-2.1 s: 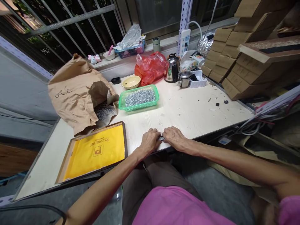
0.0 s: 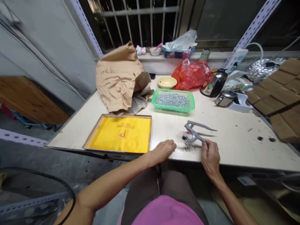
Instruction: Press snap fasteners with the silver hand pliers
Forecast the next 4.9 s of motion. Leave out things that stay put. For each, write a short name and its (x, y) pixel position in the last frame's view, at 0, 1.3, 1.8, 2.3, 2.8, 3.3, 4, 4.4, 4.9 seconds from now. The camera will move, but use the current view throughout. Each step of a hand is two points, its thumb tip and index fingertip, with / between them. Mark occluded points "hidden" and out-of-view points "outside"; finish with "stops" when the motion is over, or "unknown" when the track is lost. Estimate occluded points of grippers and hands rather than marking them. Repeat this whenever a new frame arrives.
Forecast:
silver hand pliers: (195, 135) (194, 136) (190, 137) (183, 142) (169, 144) (169, 141) (171, 139) (171, 140) (173, 141)
left hand: (171, 149)/(173, 151) (147, 117)/(141, 118) (144, 117)/(141, 117) (141, 117)/(141, 117) (137, 127)/(140, 126) (141, 125)/(141, 126) (167, 142)/(165, 144) (167, 144)/(165, 147) (170, 147)/(167, 150)
right hand: (205, 144)/(203, 141) (202, 145)/(202, 142) (199, 146)/(199, 142) (194, 148)/(191, 144) (181, 145)/(178, 144) (181, 141)/(179, 139) (183, 142)/(179, 139) (186, 145)/(180, 141) (187, 145)/(181, 142)

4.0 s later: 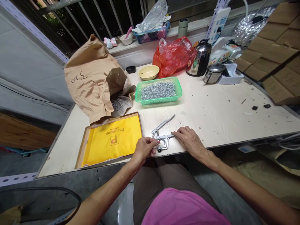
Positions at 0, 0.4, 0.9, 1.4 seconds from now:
left hand: (159, 141)/(158, 144) (160, 142)/(159, 146) (164, 145)/(161, 149) (166, 147)/(162, 152)

